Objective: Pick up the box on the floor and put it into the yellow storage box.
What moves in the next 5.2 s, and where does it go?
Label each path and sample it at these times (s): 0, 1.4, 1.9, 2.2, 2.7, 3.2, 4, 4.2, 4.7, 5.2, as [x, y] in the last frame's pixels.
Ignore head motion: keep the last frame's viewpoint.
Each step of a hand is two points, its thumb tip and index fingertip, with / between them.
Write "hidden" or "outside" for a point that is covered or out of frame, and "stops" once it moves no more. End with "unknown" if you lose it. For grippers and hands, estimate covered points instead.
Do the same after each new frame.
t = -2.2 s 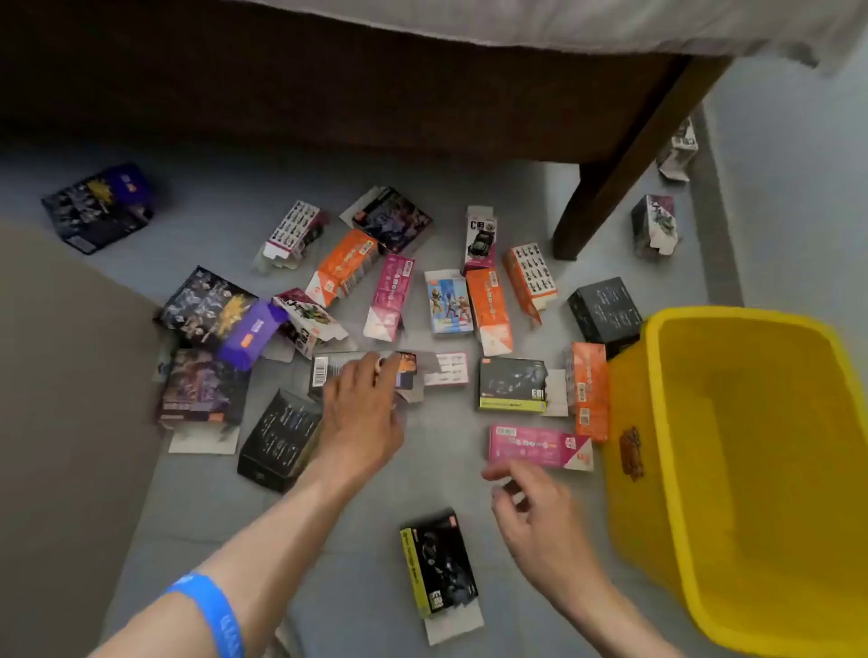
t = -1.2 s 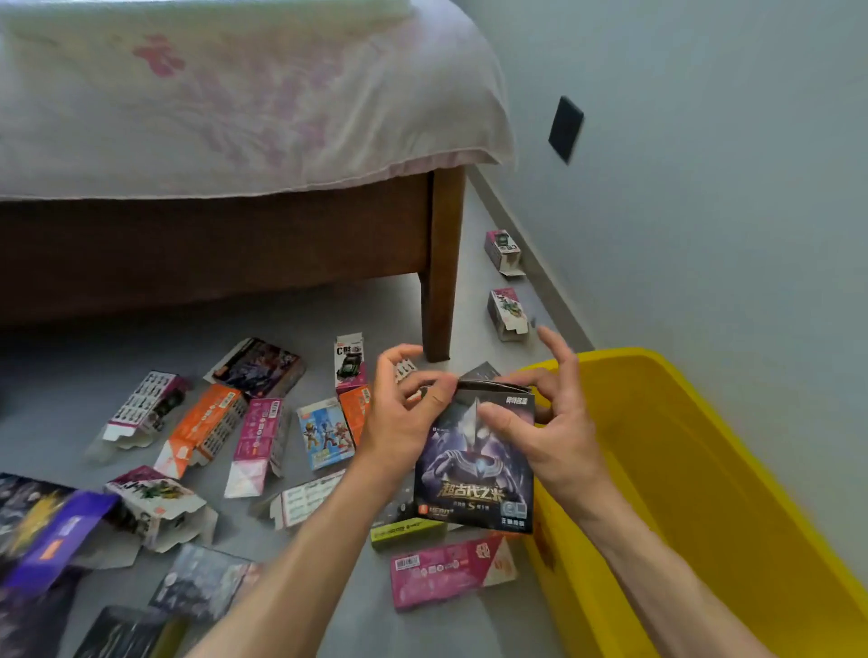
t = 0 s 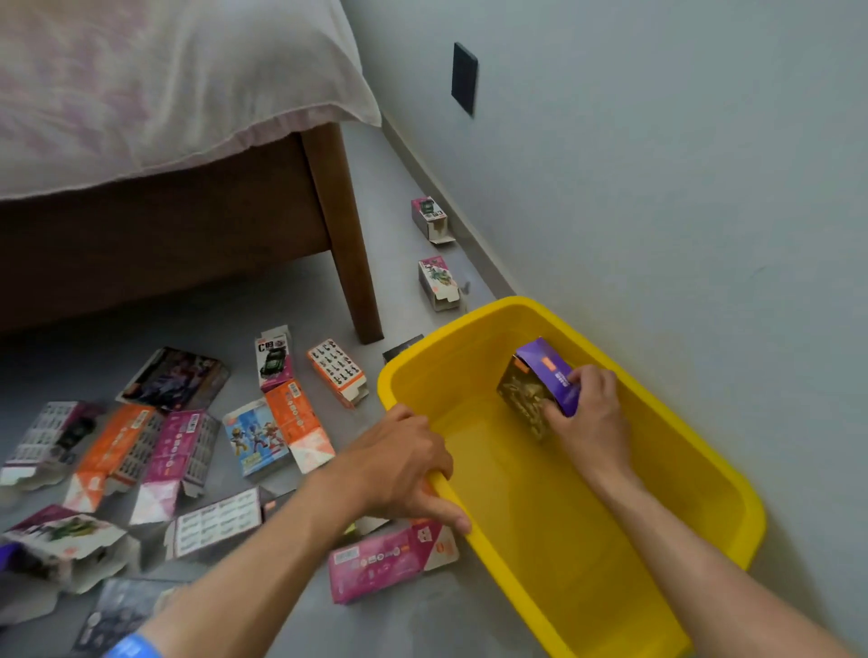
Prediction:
purple-black Ultraman box: [538, 387] hidden [499, 397] stops
purple-black Ultraman box: hidden [34, 495] [380, 410] [507, 445] [562, 439] [529, 408] hidden hidden hidden hidden
purple Transformers box: [175, 380] [175, 380] [175, 380] [175, 380] [175, 380] [175, 380] [175, 380] [175, 380] [169, 373] [167, 398]
yellow plastic storage box: [570, 482] [566, 491] [566, 491] [566, 491] [566, 491] [575, 494] [307, 399] stops
left hand: [469, 523]/[441, 480] outside [314, 332]/[322, 312] [492, 402]/[485, 375] [475, 462]/[477, 458] [476, 540]/[462, 482] [6, 526]/[14, 489] outside outside outside
right hand: [544, 408]/[567, 389] [101, 532]/[80, 487] [359, 380]/[370, 341] [511, 426]/[539, 360] [575, 452]/[598, 455] [505, 432]/[537, 421] [135, 491]/[137, 472] [24, 462]/[29, 447] [150, 410]/[164, 362] [154, 438]/[170, 380]

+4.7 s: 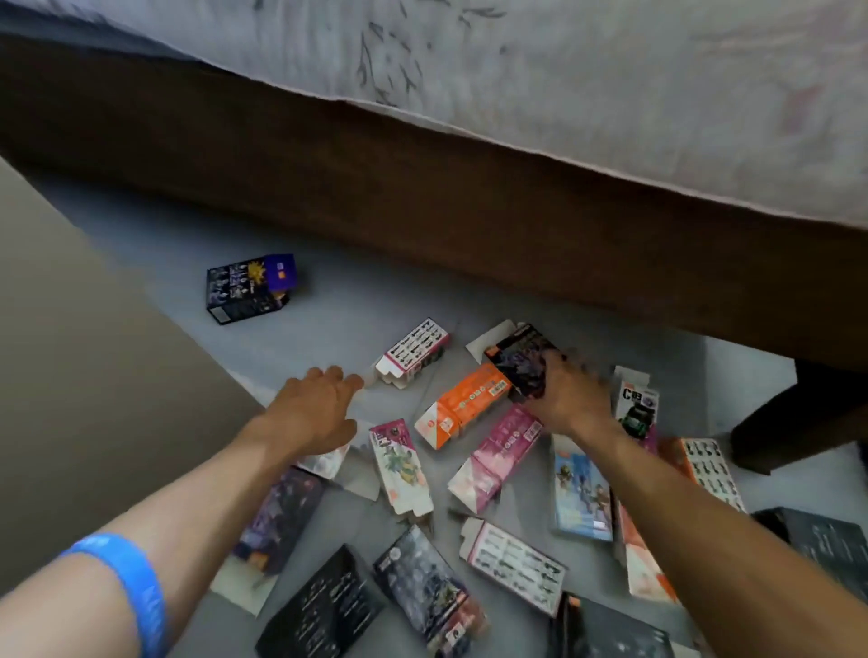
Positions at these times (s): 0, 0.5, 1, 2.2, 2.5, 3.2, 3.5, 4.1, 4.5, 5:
purple-black Ultraman box: [250, 288] [250, 288] [250, 288] [263, 286] [336, 309] [368, 346] [464, 460] outside outside outside
purple Transformers box: [525, 357] [507, 375] [423, 344] [361, 373] [373, 374] [448, 358] [560, 459] outside hidden outside
left hand: [354, 421]/[359, 382] [353, 432]/[352, 395] [319, 371]/[315, 343] [317, 308]/[296, 278] [334, 341]/[328, 296] [383, 328]/[372, 299] [505, 398]/[511, 366] outside outside outside
right hand: [515, 399]/[543, 355] [499, 422]/[532, 372] [411, 395]/[430, 327] [360, 408]/[360, 349] [364, 407]/[359, 349] [418, 426]/[489, 335] [580, 459]/[618, 432] outside unknown

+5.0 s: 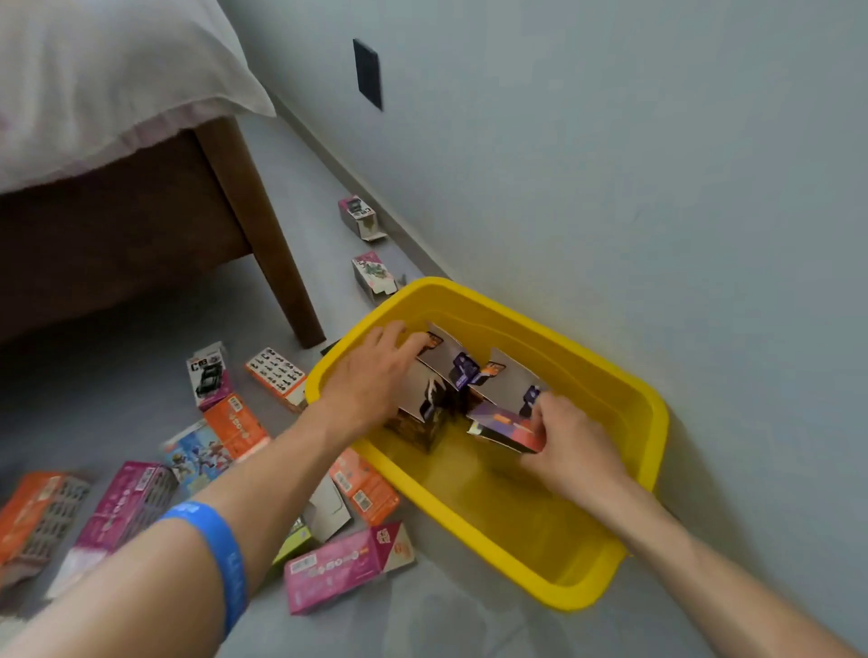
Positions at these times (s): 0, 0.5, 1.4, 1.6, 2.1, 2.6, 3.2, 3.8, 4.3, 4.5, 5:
purple-black Ultraman box: [420, 404] [420, 406] [428, 419] [429, 428] [418, 443] [401, 439] [396, 442] [398, 445] [389, 446] [384, 423] [384, 423]
purple Transformers box: [507, 434] [498, 441] [500, 487] [482, 487] [459, 479] [450, 473] [453, 497] [453, 497] [453, 497] [457, 481] [449, 465]
yellow plastic storage box: [491, 441] [491, 441] [491, 441] [491, 441] [491, 441] [491, 441] [491, 441] [491, 441] [491, 441] [491, 441] [465, 437]
left hand: [399, 390]/[429, 346] [403, 406]/[408, 407] [431, 417]/[429, 397] [425, 420]/[433, 391] [428, 426]/[414, 407] [408, 423]/[411, 416] [387, 418]/[384, 425] [387, 417]/[385, 421] [375, 410]/[373, 427] [377, 396]/[375, 414] [392, 476]/[378, 474]
right hand: [516, 453]/[535, 429] [514, 447]/[520, 411] [520, 449]/[513, 437] [515, 475]/[503, 436] [491, 495]/[490, 486] [493, 487]/[467, 473] [411, 434]/[435, 425] [420, 448]/[427, 415] [414, 438]/[416, 406] [497, 502]/[503, 509] [433, 483]/[447, 502]

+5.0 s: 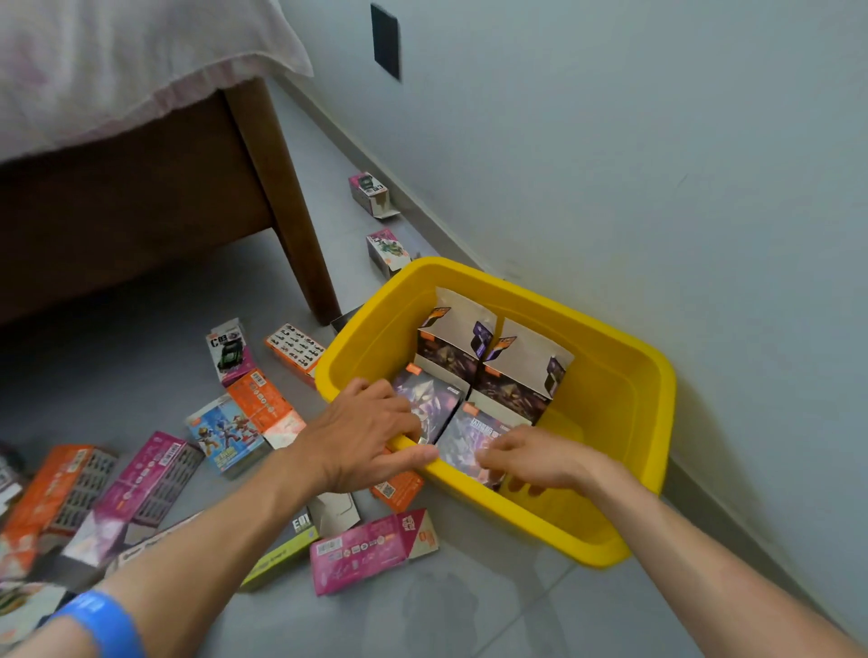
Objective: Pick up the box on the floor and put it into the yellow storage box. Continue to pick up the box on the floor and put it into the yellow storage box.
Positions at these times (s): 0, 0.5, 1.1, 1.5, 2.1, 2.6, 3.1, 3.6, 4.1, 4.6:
black and yellow Batman box: [282, 545] [282, 545] [255, 498] [317, 426] [578, 399] [576, 401] [559, 421] [572, 407] stops
black and yellow Batman box: hidden hidden outside outside outside outside outside outside outside [204, 452]
yellow plastic storage box: [499, 407] [522, 401] [491, 407] stops
left hand: [434, 442]/[414, 443] [286, 408]/[281, 378] [246, 563]/[231, 478] [325, 491]/[289, 358] [485, 443]/[492, 411] [484, 435]/[484, 418] [467, 431]/[475, 418] [278, 582]/[291, 545] outside/[12, 652] [247, 461]/[260, 423]
right hand: [468, 452]/[479, 471] [423, 465]/[413, 431] [319, 542]/[309, 503] [330, 387]/[344, 356] [587, 403]/[600, 390] [582, 408]/[600, 400] [574, 425]/[580, 410] [315, 576]/[323, 576] outside [254, 437]/[320, 363]

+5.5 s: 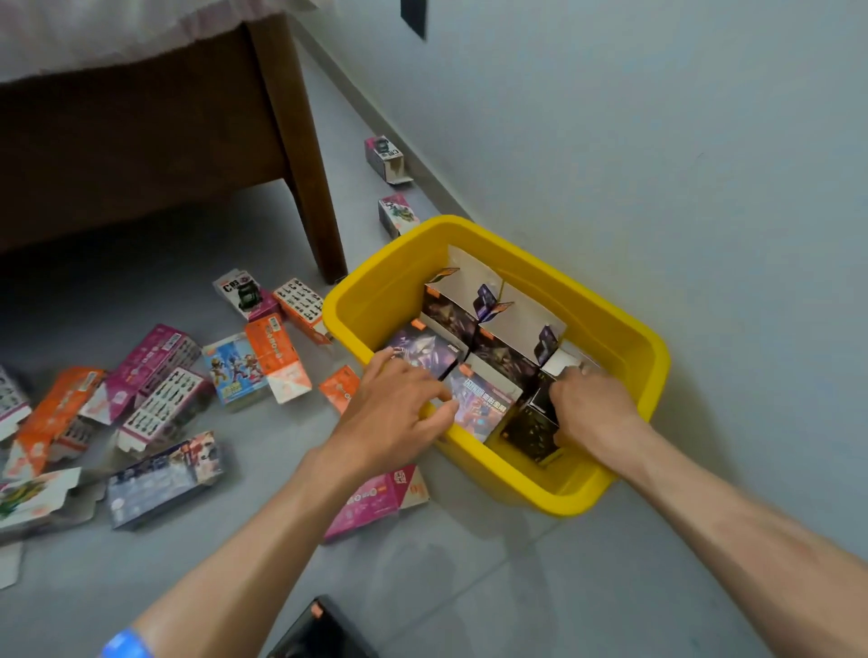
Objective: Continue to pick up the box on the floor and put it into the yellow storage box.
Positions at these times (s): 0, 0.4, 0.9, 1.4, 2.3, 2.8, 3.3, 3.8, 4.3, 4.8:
black and yellow Batman box: [321, 634] outside [363, 506] [429, 436] [530, 433] hidden hidden hidden hidden hidden
purple Transformers box: outside outside outside outside outside outside outside outside outside [190, 446]
yellow plastic storage box: [498, 364] [497, 363] [497, 363] [497, 363] [488, 362] [510, 365] [510, 365] [510, 365] [510, 365] [549, 364]
left hand: [458, 397]/[457, 396] outside/[368, 634] [367, 571]/[360, 454] [422, 425]/[415, 340] [476, 461]/[466, 436] [428, 441]/[421, 392] [163, 491]/[139, 439] outside outside [222, 379]/[166, 357]
right hand: [558, 424]/[564, 397] [351, 612]/[376, 615] [363, 524]/[395, 473] [465, 404]/[498, 342] [544, 442]/[555, 435] [455, 413]/[503, 433] [222, 450]/[239, 447] [137, 534]/[147, 529] [154, 533]/[161, 521] [253, 354]/[262, 321]

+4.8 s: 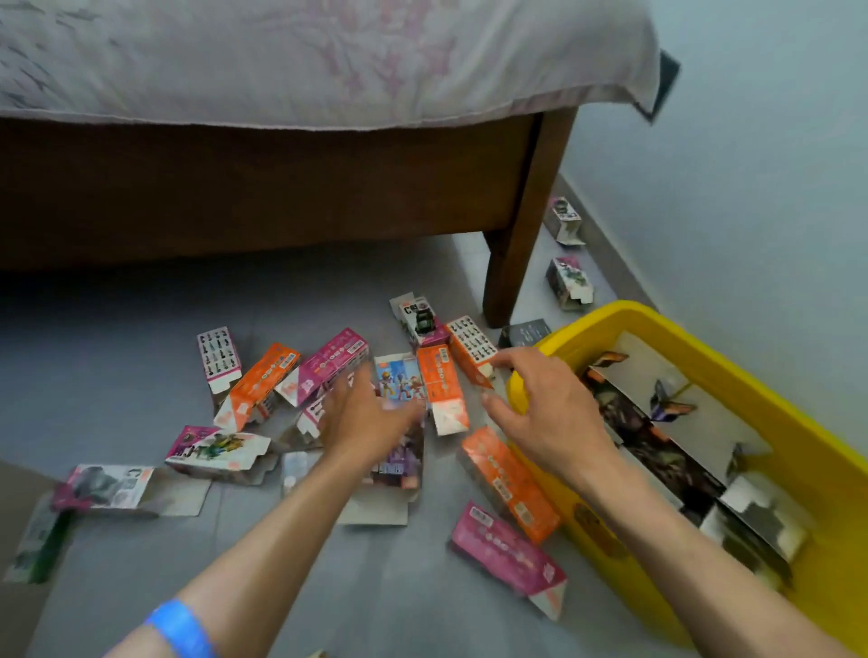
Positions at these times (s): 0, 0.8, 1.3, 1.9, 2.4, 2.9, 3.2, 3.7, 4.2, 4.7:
black and yellow Batman box: [525, 335] [546, 349] [542, 345] outside outside outside outside [829, 640] [796, 657] outside
purple Transformers box: [389, 459] [465, 464] stops
yellow plastic storage box: [705, 475] [798, 556] [785, 559] [823, 563] stops
left hand: [425, 403]/[376, 367] [546, 389]/[571, 352] [557, 355]/[560, 343] outside [769, 619]/[771, 647] [768, 586]/[738, 607] [777, 583]/[748, 608] [787, 570]/[745, 571] [781, 612]/[751, 595] [727, 549]/[687, 547]
right hand: [480, 396]/[491, 365] [609, 447]/[621, 453] [610, 447]/[630, 466] [809, 463]/outside outside outside outside outside [771, 653]/[779, 652] outside/[849, 632]

